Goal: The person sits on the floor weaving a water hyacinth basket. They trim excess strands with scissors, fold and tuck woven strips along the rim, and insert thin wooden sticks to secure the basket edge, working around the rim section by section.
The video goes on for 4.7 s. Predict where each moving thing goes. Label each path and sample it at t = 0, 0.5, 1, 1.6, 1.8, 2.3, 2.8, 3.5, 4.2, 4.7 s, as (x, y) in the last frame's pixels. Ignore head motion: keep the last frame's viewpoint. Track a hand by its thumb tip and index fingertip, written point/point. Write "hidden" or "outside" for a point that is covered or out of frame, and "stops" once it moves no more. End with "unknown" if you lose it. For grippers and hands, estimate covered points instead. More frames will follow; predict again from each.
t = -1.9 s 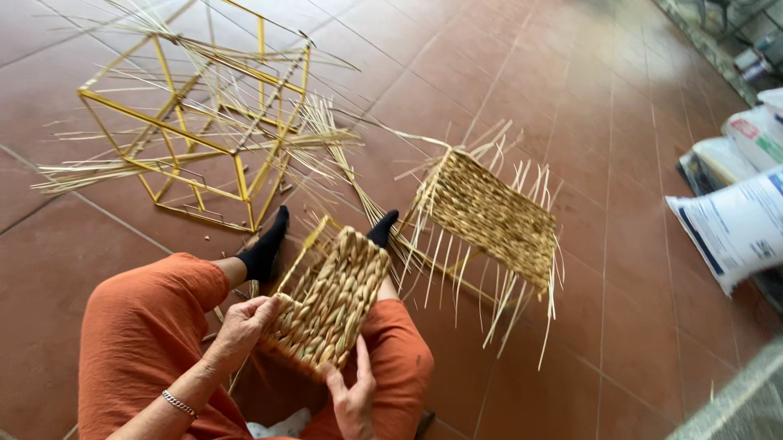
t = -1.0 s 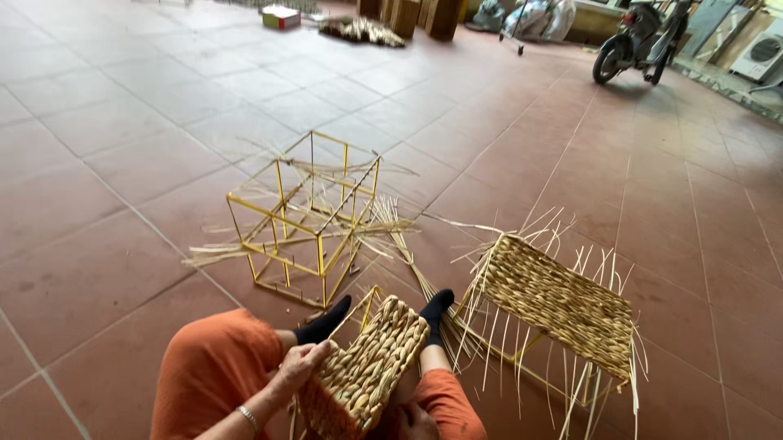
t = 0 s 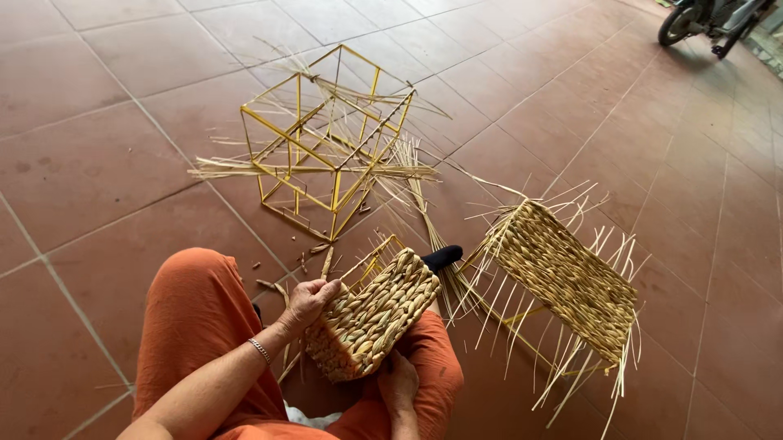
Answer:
woven water hyacinth basket with yellow frame: (371, 312) (373, 313) (375, 316) (374, 311) (376, 310) (373, 324) (367, 347) (356, 353) (363, 345) (369, 331)
water hyacinth strand: hidden hidden hidden hidden hidden (357, 276) (383, 316) stops
left hand: (343, 277)/(349, 288) (339, 284)/(342, 295) (340, 281)/(343, 290) (317, 303)/(323, 302) (319, 307)/(326, 311) (318, 304)/(320, 312) (327, 323)/(335, 321) (403, 337)/(402, 380) (387, 326)/(397, 368) (305, 345)/(318, 338)
right hand: (379, 348)/(382, 338) (381, 355)/(385, 342) (379, 353)/(383, 340) (383, 363)/(392, 341) (377, 384)/(389, 353) (361, 403)/(375, 381) (407, 380)/(452, 356) (375, 416)/(447, 365) (360, 413)/(429, 361) (348, 397)/(388, 351)

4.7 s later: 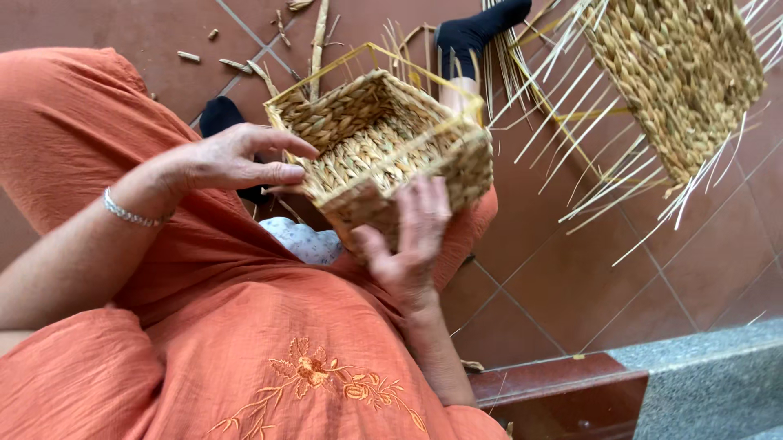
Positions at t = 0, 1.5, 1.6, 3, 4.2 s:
woven water hyacinth basket with yellow frame: (382, 153) (368, 137) (343, 125) (363, 101) (356, 115)
water hyacinth strand: (401, 176) (401, 176) (401, 176) (401, 176) (430, 12)
left hand: (299, 169)/(317, 153) (206, 80)/(220, 69) (188, 75)/(213, 74) (316, 161)/(297, 153) outside/(353, 5)
right hand: (359, 225)/(407, 182) (514, 159)/(571, 98) (486, 133)/(523, 72) (441, 121)/(451, 59) (432, 129)/(449, 95)

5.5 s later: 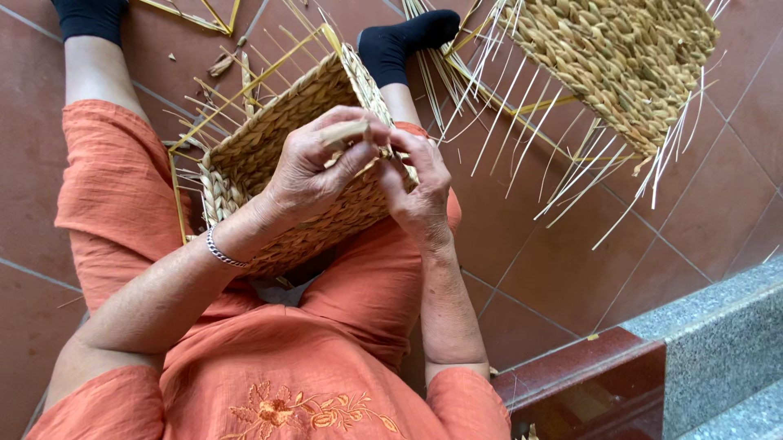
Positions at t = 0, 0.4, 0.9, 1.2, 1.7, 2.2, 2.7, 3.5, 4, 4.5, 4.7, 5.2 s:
water hyacinth strand: (346, 132) (460, 168) (465, 221) (408, 201) (391, 205) (393, 210) (391, 211) (380, 260) (371, 252) (375, 236) (384, 231) (360, 192)
left hand: (376, 145)/(389, 122) (382, 164)/(371, 122) (369, 213)/(371, 192) (366, 191)/(367, 188) (370, 188)/(372, 186) (372, 185)/(372, 182) (375, 186)/(374, 183) (367, 223)/(362, 214) (355, 219)/(359, 213) (361, 202)/(363, 204) (368, 200)/(370, 196) (323, 192)/(326, 194)
right hand: (388, 158)/(391, 139) (424, 157)/(398, 154) (539, 208)/(523, 179) (426, 179)/(416, 166) (398, 172)/(395, 171) (396, 176)/(395, 178) (390, 180)/(395, 184) (391, 216)/(387, 216) (375, 215)/(377, 210) (382, 200)/(381, 192) (393, 199)/(391, 183) (397, 196)/(394, 181)

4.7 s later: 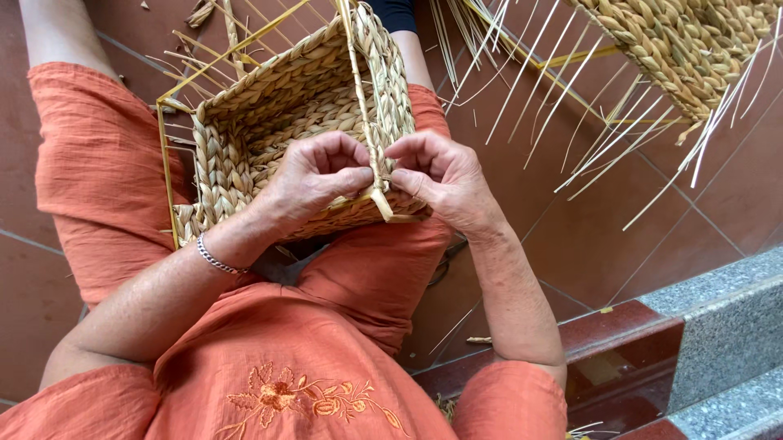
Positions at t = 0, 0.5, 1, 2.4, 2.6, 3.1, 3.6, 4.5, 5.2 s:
woven water hyacinth basket with yellow frame: (297, 128) (295, 132) (290, 137) (292, 130) (293, 129) (297, 130) (301, 126) (299, 120) (301, 112)
water hyacinth strand: (385, 211) (361, 164) (325, 181) (317, 127) (344, 134) (377, 127) (385, 135) (432, 192) (417, 141)
left hand: (367, 176)/(370, 171) (319, 165)/(322, 167) (270, 182)/(267, 171) (249, 128)/(280, 114) (303, 106)/(336, 92) (370, 137)/(365, 128) (383, 142)/(376, 131) (390, 174)/(379, 112) (393, 131)/(391, 104)
right hand: (395, 175)/(393, 156) (400, 171)/(397, 154) (397, 176)/(396, 167) (378, 147)/(396, 121) (382, 150)/(398, 126) (387, 157)/(410, 137) (391, 154)/(402, 150) (486, 226)/(495, 237) (424, 174)/(438, 156)

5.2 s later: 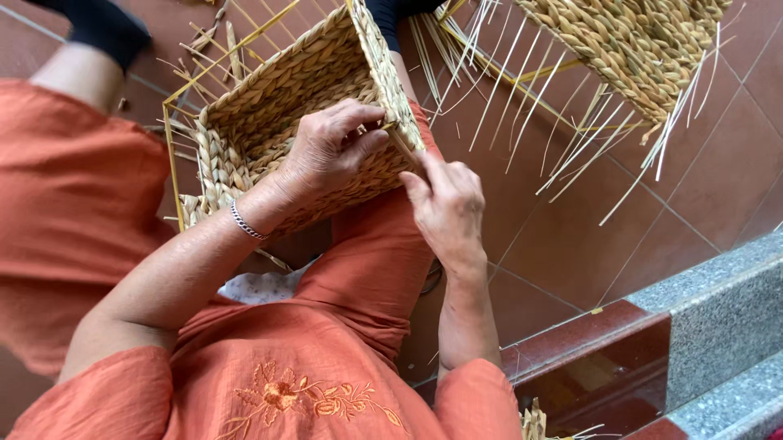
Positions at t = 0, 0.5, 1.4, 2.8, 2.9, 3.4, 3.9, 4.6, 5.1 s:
woven water hyacinth basket with yellow frame: (300, 122) (302, 118) (315, 126) stops
water hyacinth strand: (406, 147) (425, 149) (367, 66) (375, 76) (375, 80) (413, 154) (393, 131) (386, 112) (355, 72)
left hand: (384, 138)/(382, 113) (389, 137)/(386, 112) (337, 35)/(334, 10) (379, 97)/(380, 88) (385, 99)/(386, 92) (379, 102)/(387, 93) (376, 124)/(382, 91) (381, 106)/(379, 89) (342, 52)/(335, 25)
right hand: (414, 177)/(426, 159) (454, 153)/(432, 172) (399, 121)/(411, 107) (395, 125)/(403, 115) (393, 126)/(403, 119) (443, 185)/(446, 186) (395, 151)/(402, 154) (390, 142)/(398, 146) (397, 119)/(414, 93)

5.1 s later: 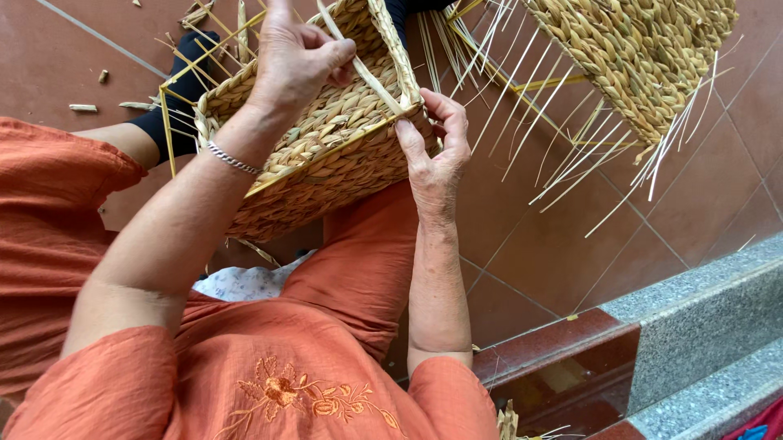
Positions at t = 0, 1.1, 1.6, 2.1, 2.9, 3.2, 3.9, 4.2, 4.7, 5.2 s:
water hyacinth strand: (361, 67) (370, 94) (380, 100) (399, 166) (381, 162) (354, 68) (361, 91) (365, 88) stops
left hand: (349, 45)/(344, 15) (382, 94)/(380, 79) (382, 102)/(391, 92) (380, 118)/(394, 102) (380, 131)/(390, 103) (380, 103)/(380, 78) (339, 69)/(336, 60) (350, 70)/(361, 78) (369, 107)/(368, 90) (372, 109)/(378, 93)
right hand: (402, 122)/(422, 96) (394, 123)/(404, 121) (404, 140)/(411, 145) (414, 211)/(421, 204) (367, 176)/(375, 197) (409, 126)/(421, 113) (385, 136)/(418, 91) (384, 135)/(422, 109) (381, 133)/(392, 131) (377, 136)/(392, 129)

